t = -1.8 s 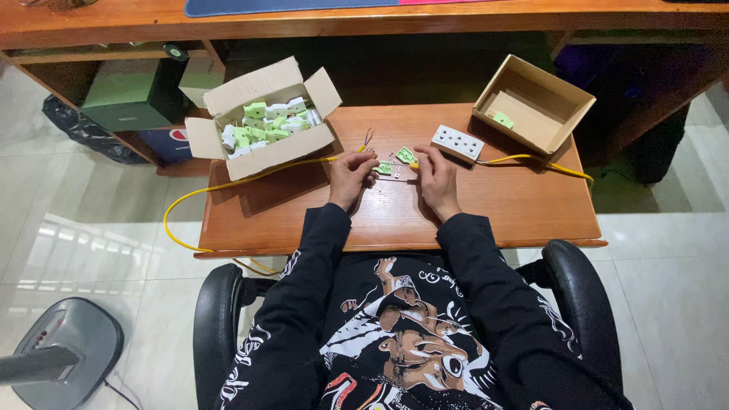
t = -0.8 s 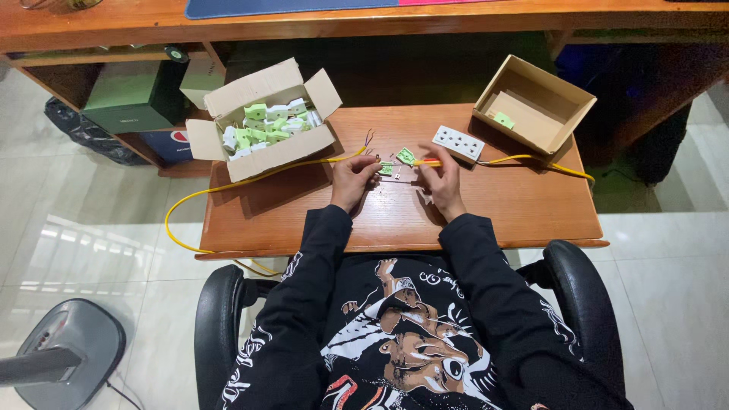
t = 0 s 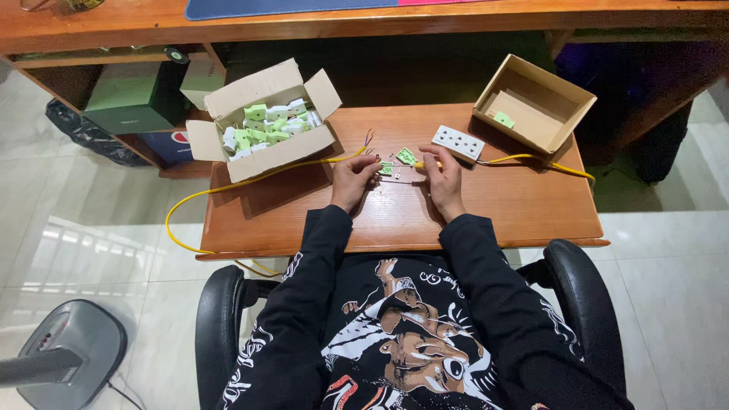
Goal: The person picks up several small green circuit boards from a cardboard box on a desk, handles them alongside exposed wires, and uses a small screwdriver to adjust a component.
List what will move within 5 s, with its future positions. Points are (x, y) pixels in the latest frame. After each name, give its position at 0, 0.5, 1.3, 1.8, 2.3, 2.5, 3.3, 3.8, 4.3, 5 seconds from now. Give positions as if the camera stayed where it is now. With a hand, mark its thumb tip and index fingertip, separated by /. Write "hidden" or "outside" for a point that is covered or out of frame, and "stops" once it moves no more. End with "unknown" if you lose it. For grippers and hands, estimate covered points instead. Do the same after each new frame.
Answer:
yellow-orange handled screwdriver: (417, 165) (435, 156) (434, 159) (432, 159) (428, 164) (422, 165) (421, 163) (429, 164) (422, 165) (420, 166)
small metal plug pin: (380, 163) hidden hidden hidden (387, 176) stops
left hand: (383, 164)/(378, 158) (381, 166)/(378, 150) (389, 173)/(390, 168) (400, 175)/(395, 172) (381, 161)/(379, 154) (382, 163)/(381, 155) (382, 159)/(383, 158) (385, 165)/(381, 157) stops
right hand: (426, 152)/(420, 144) (448, 147)/(441, 140) (448, 149)/(443, 144) (441, 151)/(437, 146) (437, 154)/(433, 150) (430, 155)/(425, 151) (428, 154)/(421, 152) (441, 151)/(433, 149) (431, 153)/(426, 154) (426, 154)/(420, 159)

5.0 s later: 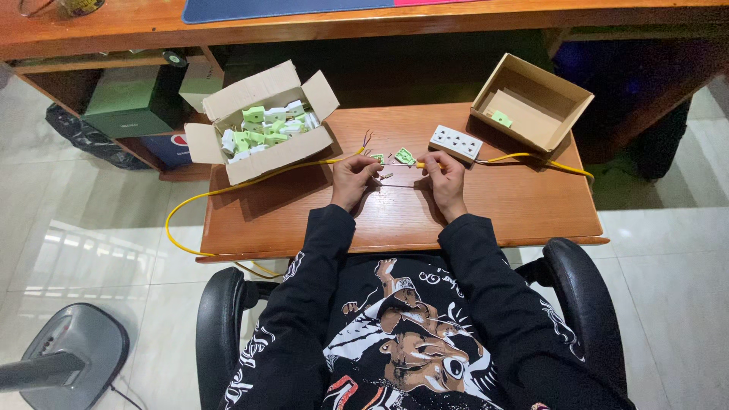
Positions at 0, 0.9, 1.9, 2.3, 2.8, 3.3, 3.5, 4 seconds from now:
right hand: (425, 153)/(419, 158) (425, 156)/(422, 143) (425, 165)/(423, 144) (426, 164)/(418, 147) (424, 162)/(424, 140) (422, 159)/(413, 155) (424, 160)/(415, 156) (415, 166)/(411, 161)

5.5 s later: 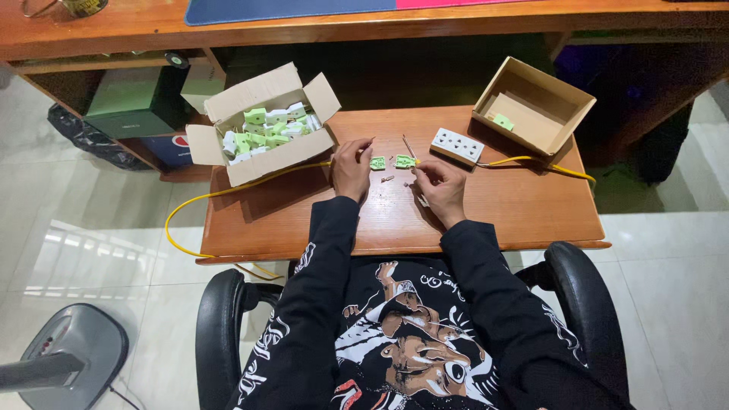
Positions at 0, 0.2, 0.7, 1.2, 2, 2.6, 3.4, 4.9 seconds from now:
left hand: (371, 149)/(371, 140) (376, 158)/(380, 152) (378, 165)/(384, 160) (386, 167)/(389, 162) (394, 168)/(390, 163) stops
right hand: (414, 169)/(414, 166) (409, 166)/(409, 162) (393, 167)/(392, 163) (402, 163)/(400, 159) (406, 162)/(403, 154) (427, 159)/(426, 152) (415, 156)/(412, 155) (405, 156)/(423, 146)

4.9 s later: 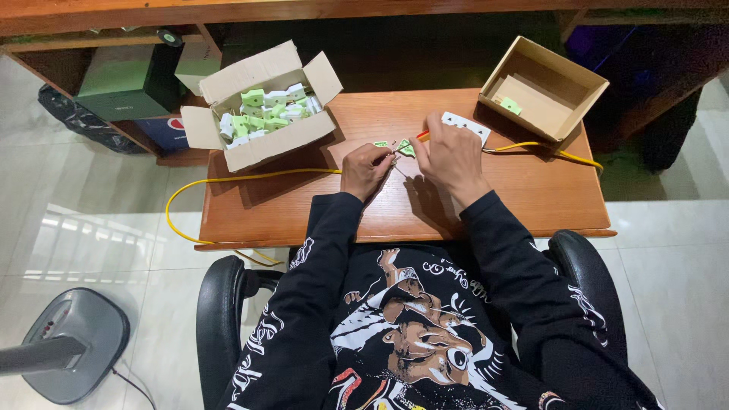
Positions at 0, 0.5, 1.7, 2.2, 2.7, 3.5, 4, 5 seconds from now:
green plastic plug half: (407, 148) (405, 154) (404, 153) (403, 151) (403, 149) (403, 149) (404, 148) (416, 133)
right hand: (409, 141)/(429, 131) (405, 140)/(416, 131) (401, 142)/(421, 134) (403, 140)/(411, 131) (406, 142)/(412, 133) (404, 140)/(414, 136) (407, 148)/(403, 139) (414, 149)/(416, 137)

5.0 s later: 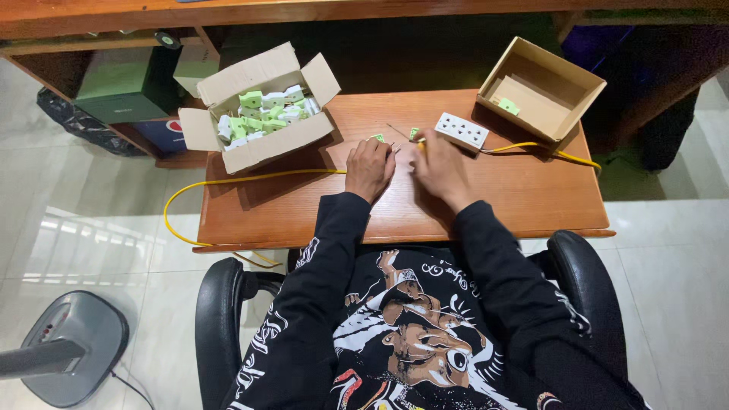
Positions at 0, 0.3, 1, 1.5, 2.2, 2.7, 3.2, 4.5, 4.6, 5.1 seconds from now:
yellow-orange handled screwdriver: (419, 142) (410, 158) (410, 158) (419, 131) (403, 130) (401, 132) (401, 133) (404, 127) stops
right hand: (413, 150)/(415, 137) (401, 157)/(396, 151) (401, 159)/(397, 153) (415, 136)/(418, 123) (398, 130)/(395, 126) (395, 132)/(394, 128) (398, 129)/(396, 120) (390, 130)/(413, 118) (397, 129)/(411, 116) (401, 133)/(405, 115)

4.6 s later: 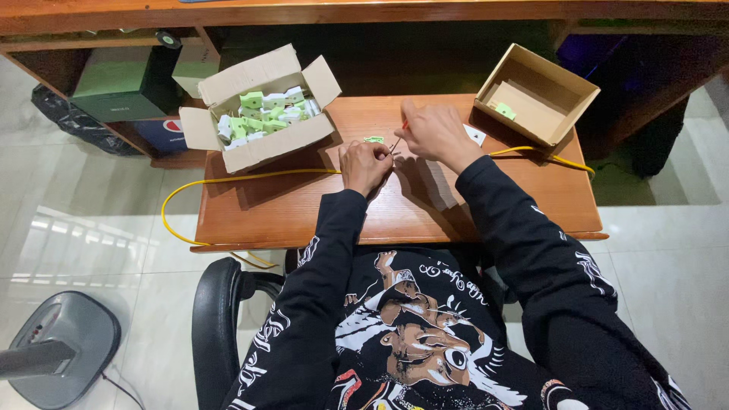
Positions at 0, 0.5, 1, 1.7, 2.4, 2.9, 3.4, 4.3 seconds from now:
yellow-orange handled screwdriver: (404, 128) (405, 127) (402, 129) (397, 133) (398, 133) (423, 114) (415, 166) (409, 165)
left hand: (391, 157)/(388, 155) (390, 157)/(388, 156) (389, 156)/(386, 156) (381, 155)/(388, 156) (387, 155)/(386, 156) (395, 158)/(388, 156) (368, 147)/(374, 137) (374, 152)/(385, 140)
right hand: (397, 131)/(411, 119) (400, 135)/(405, 118) (393, 136)/(406, 124) (388, 136)/(396, 125) (390, 132)/(405, 123) (409, 117)/(417, 110) (403, 168)/(396, 156) (399, 173)/(404, 168)

